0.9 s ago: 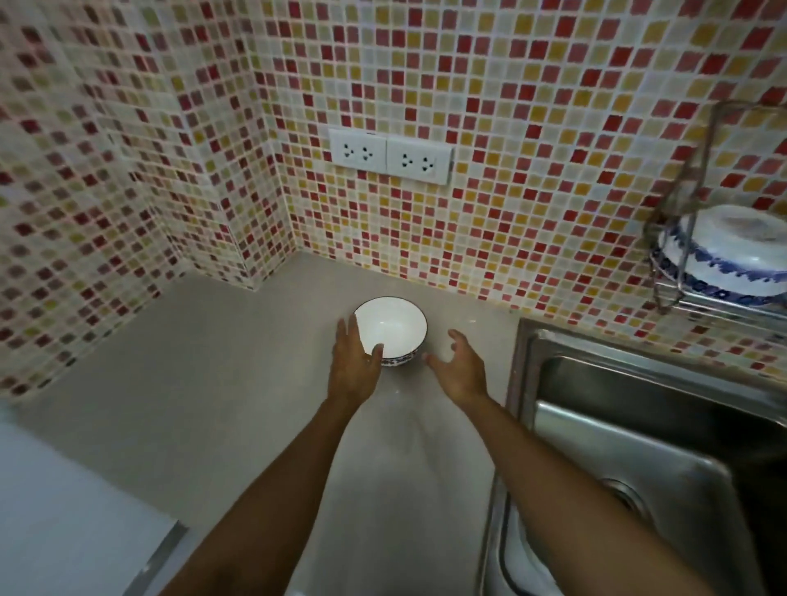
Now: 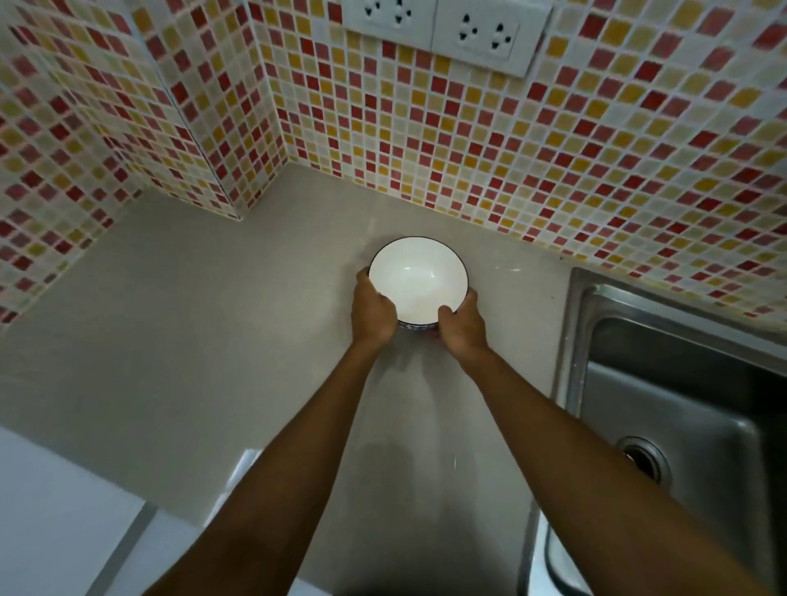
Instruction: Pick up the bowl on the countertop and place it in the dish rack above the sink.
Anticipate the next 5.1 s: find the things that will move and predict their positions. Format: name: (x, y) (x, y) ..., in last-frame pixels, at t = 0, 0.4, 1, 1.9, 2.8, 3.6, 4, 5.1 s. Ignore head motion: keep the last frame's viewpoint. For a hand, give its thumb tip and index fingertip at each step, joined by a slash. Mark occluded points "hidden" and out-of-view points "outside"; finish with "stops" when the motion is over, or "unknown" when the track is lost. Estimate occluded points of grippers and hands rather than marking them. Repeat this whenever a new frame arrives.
white bowl with blue floral pattern: (418, 283) (462, 322) (715, 424) outside outside outside outside outside
left hand: (377, 299)/(368, 270) (421, 336)/(413, 301) (700, 378)/(700, 384) outside outside outside outside outside
right hand: (443, 310)/(460, 287) (490, 350)/(506, 324) (745, 466)/(744, 432) outside outside outside outside outside

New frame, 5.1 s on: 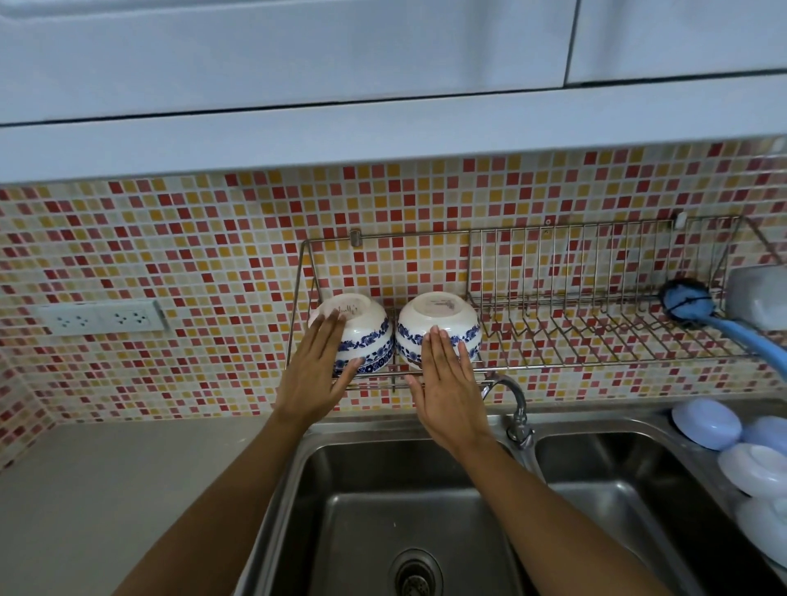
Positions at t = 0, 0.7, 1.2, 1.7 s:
left hand: (359, 359)/(340, 316) (360, 393)/(324, 347) (334, 429)/(322, 367) (306, 388)/(291, 326)
right hand: (411, 374)/(430, 337) (412, 402)/(428, 359) (406, 422)/(424, 375) (407, 402)/(445, 342)

